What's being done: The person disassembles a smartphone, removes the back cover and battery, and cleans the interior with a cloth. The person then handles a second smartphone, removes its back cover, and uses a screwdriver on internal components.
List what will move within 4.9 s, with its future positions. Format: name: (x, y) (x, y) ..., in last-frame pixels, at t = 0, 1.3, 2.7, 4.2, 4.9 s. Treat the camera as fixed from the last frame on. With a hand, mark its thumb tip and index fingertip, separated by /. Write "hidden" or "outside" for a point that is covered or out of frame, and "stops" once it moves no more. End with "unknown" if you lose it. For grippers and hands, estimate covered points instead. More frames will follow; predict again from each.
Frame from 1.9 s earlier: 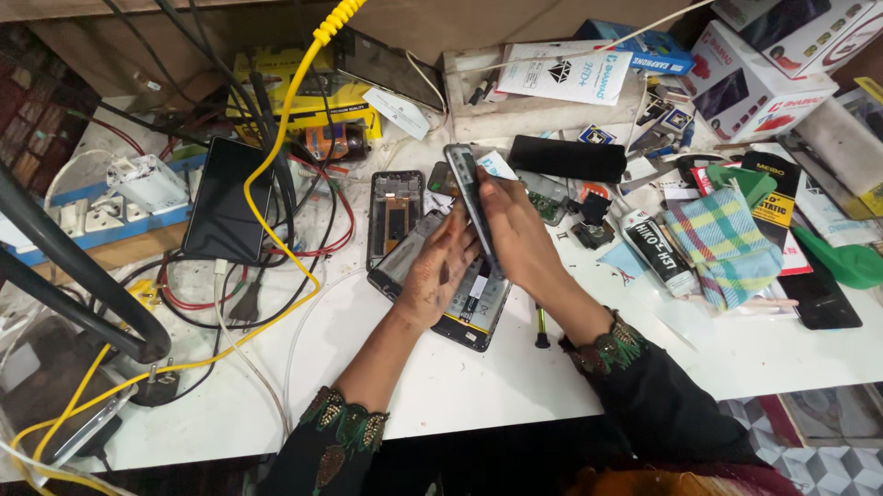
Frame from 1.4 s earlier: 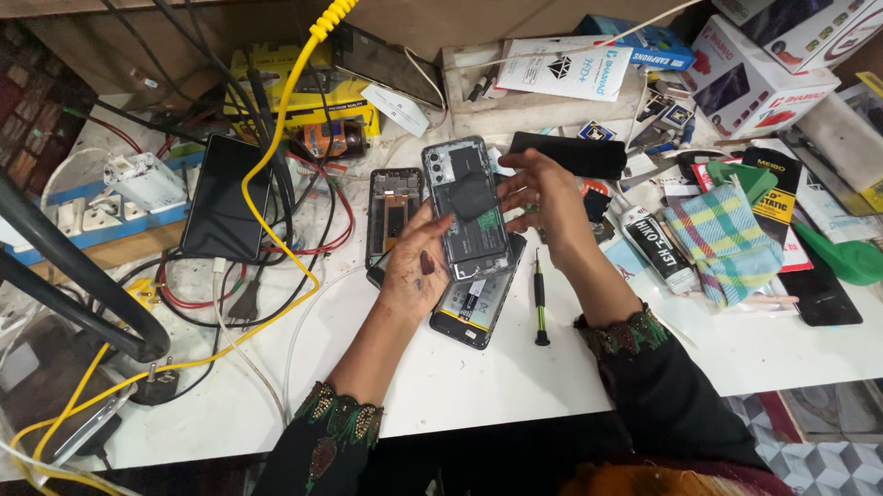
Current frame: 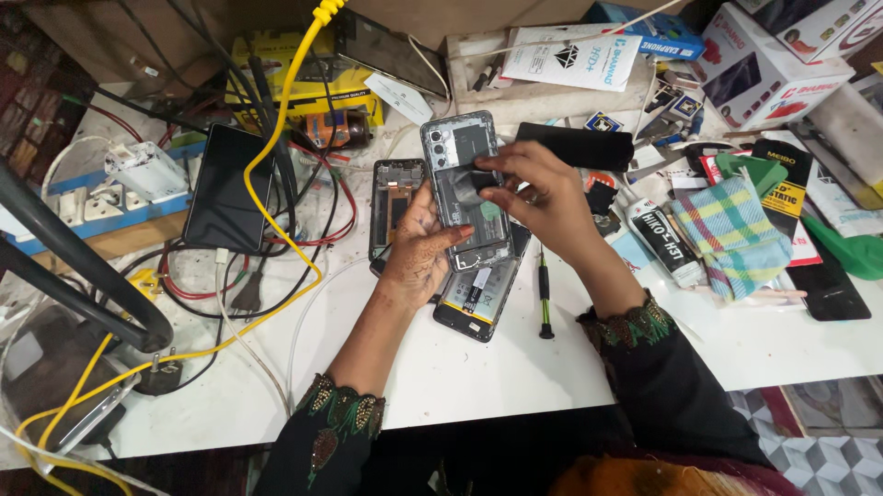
gray backless smartphone with black battery film: (468, 190) (472, 193) (486, 202) (482, 199) (489, 208)
left hand: (470, 233)/(453, 169) (470, 237)/(455, 173) (484, 247)/(474, 181) stops
right hand: (485, 198)/(481, 162) (480, 225)/(474, 184) (507, 169)/(512, 170) (490, 195)/(488, 181) (514, 162)/(503, 185)

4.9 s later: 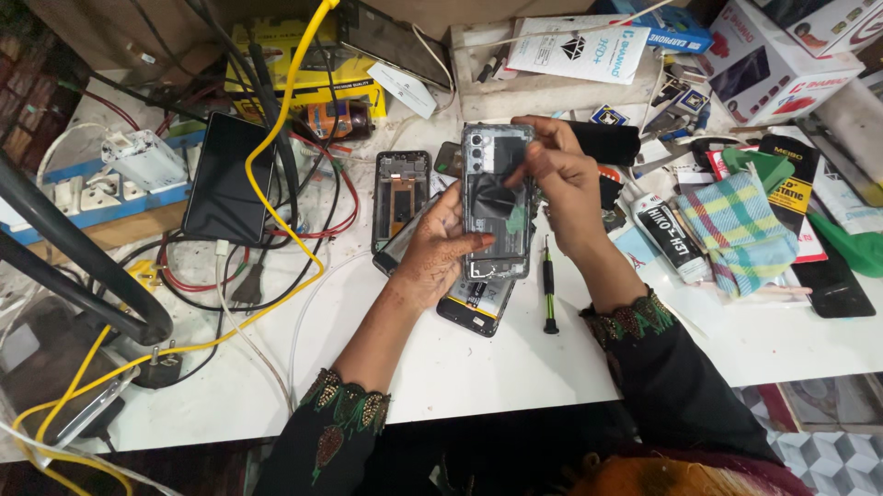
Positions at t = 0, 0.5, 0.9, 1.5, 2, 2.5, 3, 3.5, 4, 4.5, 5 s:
gray backless smartphone with black battery film: (497, 201) (462, 181) (425, 177) (442, 189) (446, 195) (426, 191) (419, 188) (414, 190) stops
black and green precision screwdriver: (548, 285) (548, 285) (548, 285) (548, 285) (548, 285) (555, 293) (585, 162) (547, 171) (537, 179) (530, 186) (552, 174)
dark phone panel with orange patch: (450, 160) (471, 165) (488, 169) stops
left hand: (491, 241)/(482, 175) (452, 209)/(443, 161) (422, 181)/(411, 153) (438, 192)/(427, 167) (431, 192)/(432, 171) (414, 181)/(414, 167) (412, 182)/(403, 170) stops
right hand: (524, 155)/(512, 178) (474, 219)/(483, 164) (530, 149)/(511, 160) (555, 136)/(540, 155) (574, 198)/(549, 183) (575, 289)/(547, 294) (594, 172)/(631, 116) (532, 194)/(587, 128) (517, 200)/(567, 136) (511, 212)/(552, 145) (537, 187)/(591, 142)

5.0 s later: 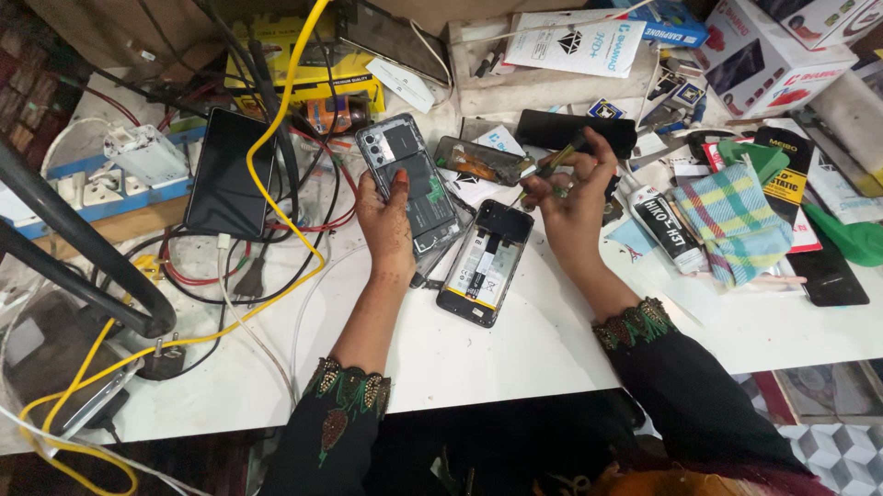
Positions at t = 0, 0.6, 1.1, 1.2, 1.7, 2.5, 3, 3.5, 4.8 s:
black backless smartphone with white and yellow battery: (486, 263) (486, 263) (486, 263) (486, 263) (486, 263) (481, 268) (479, 273) (483, 280) (506, 248)
black and green precision screwdriver: (548, 165) (475, 225) (511, 243) (512, 240) (570, 181) (515, 180) (497, 186) (503, 188) (553, 154)
left hand: (404, 175)/(397, 163) (402, 174)/(393, 161) (404, 176)/(395, 164) (404, 175)/(395, 162) (406, 176)/(397, 164) (406, 176)/(401, 167) (405, 176)/(398, 163) (400, 173)/(390, 159) (515, 246)/(518, 230)
right hand: (534, 179)/(587, 132) (467, 255)/(491, 183) (496, 271)/(530, 204) (498, 268)/(534, 200) (546, 184)/(553, 191) (504, 249)/(512, 197) (497, 257)/(508, 205) (497, 257)/(498, 203) (520, 197)/(538, 163)

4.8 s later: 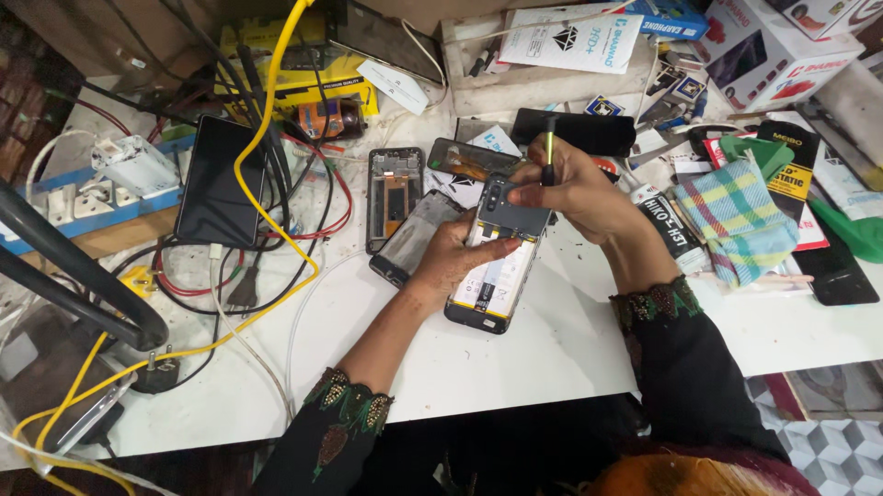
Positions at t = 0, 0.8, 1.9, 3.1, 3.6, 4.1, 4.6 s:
black backless smartphone with white and yellow battery: (498, 254) (483, 235) (476, 232) (465, 228) stops
black and green precision screwdriver: (549, 154) (588, 125) (527, 174) (506, 182) (503, 183) (508, 180) (507, 175)
left hand: (512, 248)/(515, 232) (496, 223)/(492, 208) (488, 217)/(484, 202) (477, 209)/(471, 195) stops
right hand: (516, 199)/(534, 164) (580, 150)/(647, 89) (504, 195)/(562, 154) (508, 193)/(548, 171) (501, 199)/(545, 173) (492, 191)/(543, 162) (493, 187)/(534, 159)

